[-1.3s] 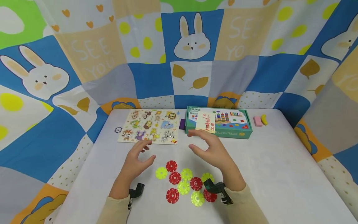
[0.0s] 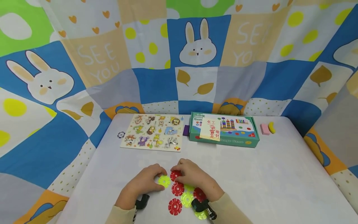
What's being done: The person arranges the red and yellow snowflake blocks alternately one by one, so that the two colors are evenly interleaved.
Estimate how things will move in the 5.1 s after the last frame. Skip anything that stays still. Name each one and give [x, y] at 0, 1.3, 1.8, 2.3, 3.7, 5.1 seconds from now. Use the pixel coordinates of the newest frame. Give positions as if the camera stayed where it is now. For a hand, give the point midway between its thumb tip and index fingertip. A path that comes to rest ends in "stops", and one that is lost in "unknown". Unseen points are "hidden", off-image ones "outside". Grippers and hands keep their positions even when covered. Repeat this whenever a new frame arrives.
yellow snowflake block: [164, 181] [164, 179] [166, 177] [166, 175] [169, 155] [167, 157]
left hand: [166, 183] [164, 182] [167, 180] [168, 178] [170, 156] [169, 158]
right hand: [173, 177] [180, 178] [181, 179] [181, 178] [180, 179] [178, 180]

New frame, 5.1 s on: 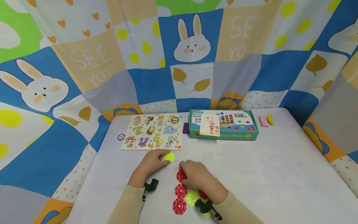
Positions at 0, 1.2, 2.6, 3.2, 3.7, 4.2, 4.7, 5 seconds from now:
red snowflake block: [182, 176] [182, 177] [184, 149] [181, 155] stops
left hand: [171, 157] [171, 158] [171, 158] [171, 157] [171, 157] [171, 157] [177, 155] [180, 156]
right hand: [182, 179] [179, 178] [187, 147] [183, 154] [183, 157] stops

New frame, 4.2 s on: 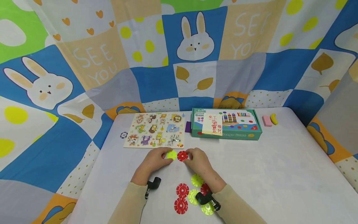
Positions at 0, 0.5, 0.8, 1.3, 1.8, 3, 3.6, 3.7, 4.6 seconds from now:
yellow snowflake block: [197, 180] [197, 180] [197, 180] [197, 180] [197, 180] [198, 180] [198, 179] [197, 178] [196, 173]
left hand: [173, 155] [179, 154] [182, 155] stops
right hand: [185, 157] [186, 158] [187, 157] [194, 153] [191, 171] [195, 183] [197, 181] [196, 181] [195, 175]

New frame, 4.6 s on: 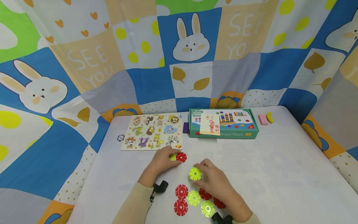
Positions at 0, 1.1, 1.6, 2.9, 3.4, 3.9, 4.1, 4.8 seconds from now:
yellow snowflake block: [195, 174] [197, 150] [194, 158] stops
left hand: [182, 158] [182, 158] [182, 158] [182, 156] [189, 155] [191, 157] stops
right hand: [194, 176] [195, 152] [193, 159] [194, 158] [196, 158] [198, 157] [201, 154] [210, 177]

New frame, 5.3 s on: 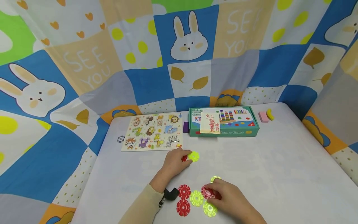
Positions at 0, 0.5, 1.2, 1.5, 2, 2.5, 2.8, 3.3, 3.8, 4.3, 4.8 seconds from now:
red snowflake block: [208, 192] [207, 191] [207, 191] [207, 192] [207, 195] [204, 190] [205, 178] [209, 160] [205, 149] [206, 154] [204, 154]
right hand: [206, 196] [205, 192] [205, 194] [205, 195] [204, 199] [201, 193] [201, 179] [206, 161] [203, 151] [203, 155] [202, 155]

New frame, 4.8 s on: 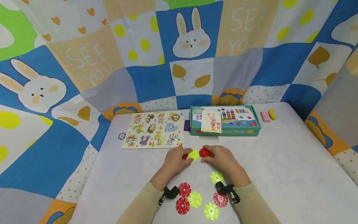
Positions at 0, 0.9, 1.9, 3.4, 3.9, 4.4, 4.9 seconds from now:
yellow snowflake block: [217, 178] [217, 178] [217, 178] [219, 179] [218, 179] [217, 178] [219, 160]
left hand: [194, 156] [194, 156] [201, 154] [207, 155] stops
right hand: [203, 154] [204, 156] [208, 156] [216, 180] [214, 181] [213, 180] [217, 162]

